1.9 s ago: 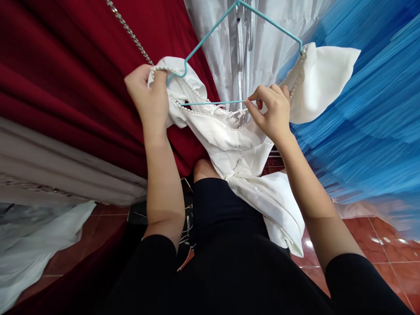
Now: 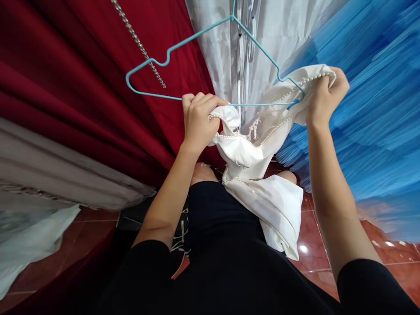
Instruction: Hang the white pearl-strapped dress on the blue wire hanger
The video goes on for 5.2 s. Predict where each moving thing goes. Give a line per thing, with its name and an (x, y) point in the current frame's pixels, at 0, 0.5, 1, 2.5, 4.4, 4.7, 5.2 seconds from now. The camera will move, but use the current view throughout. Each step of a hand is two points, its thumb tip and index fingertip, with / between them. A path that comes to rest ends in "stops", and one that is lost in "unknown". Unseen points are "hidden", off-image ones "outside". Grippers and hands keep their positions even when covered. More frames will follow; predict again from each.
white pearl-strapped dress: (246, 161) (246, 163) (241, 170) (240, 168) (241, 163) stops
blue wire hanger: (223, 67) (243, 69) (245, 70) (247, 68) (240, 69) stops
left hand: (214, 117)/(226, 109) (225, 120)/(238, 108) (201, 142)/(202, 129) unknown
right hand: (327, 66)/(314, 75) (269, 115)/(262, 102) (262, 109)/(257, 104) (267, 107)/(258, 104) (311, 61)/(317, 55) (276, 95)/(275, 64) (245, 109)/(238, 106)

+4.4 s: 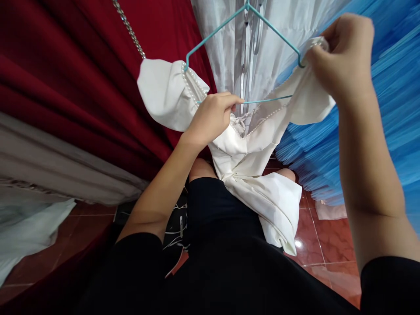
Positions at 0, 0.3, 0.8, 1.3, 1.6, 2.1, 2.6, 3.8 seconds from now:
blue wire hanger: (245, 61) (245, 61) (246, 60) (250, 63) (248, 61) (236, 59) (231, 61) (247, 59)
left hand: (227, 109)/(246, 107) (227, 106)/(244, 108) (235, 111)/(246, 105) (187, 76)/(189, 68) (130, 87)/(135, 76) (238, 113)/(239, 107) (227, 104)/(234, 102) (230, 120)/(236, 107)
right hand: (321, 55)/(327, 48) (282, 90)/(283, 57) (249, 104)/(242, 101) (251, 101)/(247, 103) (249, 100)/(246, 102) (243, 105)/(238, 102) (292, 80)/(288, 71) (270, 102)/(260, 98)

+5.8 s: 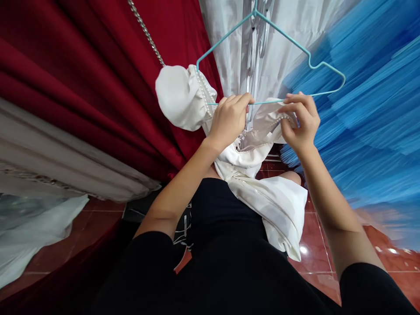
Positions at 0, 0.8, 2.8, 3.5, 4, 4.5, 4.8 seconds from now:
blue wire hanger: (255, 65) (247, 64) (255, 67) (244, 61) (244, 61) (240, 62) (246, 63)

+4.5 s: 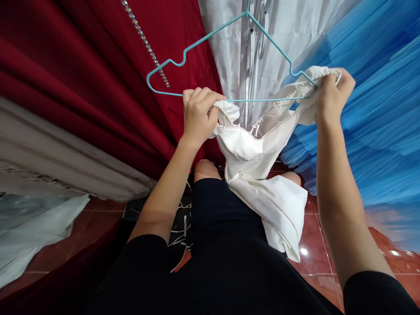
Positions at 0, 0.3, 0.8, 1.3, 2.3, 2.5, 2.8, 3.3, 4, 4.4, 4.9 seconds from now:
blue wire hanger: (239, 64) (245, 66) (253, 67) (258, 65) (254, 66) (252, 67) (250, 67) (249, 67) (248, 66) (244, 64) (237, 66)
left hand: (213, 105)/(224, 103) (218, 109)/(229, 104) (214, 124)/(220, 111) (153, 72)/(147, 74) (235, 108)/(249, 110) (234, 110)/(249, 111) (232, 111)/(247, 111) (234, 109)/(244, 108) (174, 90)/(173, 93) (237, 111)/(240, 98) (231, 111)/(238, 108)
right hand: (328, 76)/(323, 83) (319, 111)/(317, 102) (278, 105)/(266, 101) (288, 104)/(270, 102) (336, 107)/(346, 97) (367, 77)/(385, 62) (330, 55)/(332, 50) (254, 107)/(252, 106) (254, 105)/(252, 106) (251, 112)/(245, 105) (297, 82)/(295, 68)

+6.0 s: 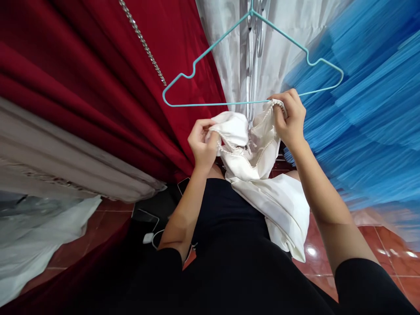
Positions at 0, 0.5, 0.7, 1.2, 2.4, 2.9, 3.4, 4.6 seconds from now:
white pearl-strapped dress: (251, 171) (243, 164) (244, 166) (247, 168) (249, 162) (245, 162) (245, 160) (253, 164)
left hand: (215, 128)/(215, 124) (142, 46)/(135, 56) (193, 52)/(180, 52) (246, 108)/(253, 108) (242, 110)/(251, 113) (240, 109)/(247, 109) (167, 82)/(175, 74) (231, 118)/(241, 105)
right hand: (275, 106)/(266, 103) (276, 105)/(267, 103) (275, 107)/(267, 105) (287, 108)/(282, 96) (325, 52)/(326, 40) (255, 110)/(251, 107) (259, 102)/(256, 105) (279, 98)/(276, 85)

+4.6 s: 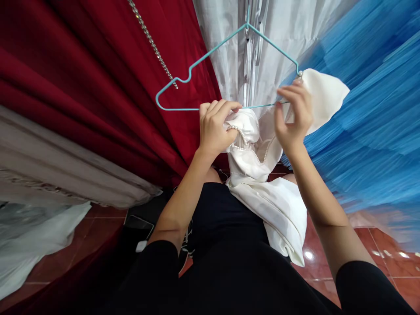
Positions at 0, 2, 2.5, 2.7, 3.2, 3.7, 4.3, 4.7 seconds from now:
white pearl-strapped dress: (251, 168) (243, 171) (242, 168) (243, 168) (244, 168) (249, 163) (242, 165) (243, 164)
blue wire hanger: (244, 73) (254, 71) (251, 70) (249, 71) (248, 73) (250, 72) (249, 73) (250, 69)
left hand: (230, 123)/(240, 110) (187, 121)/(185, 120) (161, 80)/(151, 72) (183, 64)/(174, 56) (238, 111)/(249, 111) (237, 114)/(248, 114) (236, 113)/(247, 116) (217, 102)/(220, 88)
right hand: (277, 104)/(274, 92) (282, 105)/(274, 107) (278, 106)/(272, 109) (277, 108)/(271, 112) (294, 112)/(293, 105) (356, 62)/(363, 70) (275, 83)/(278, 75) (256, 107)/(252, 110)

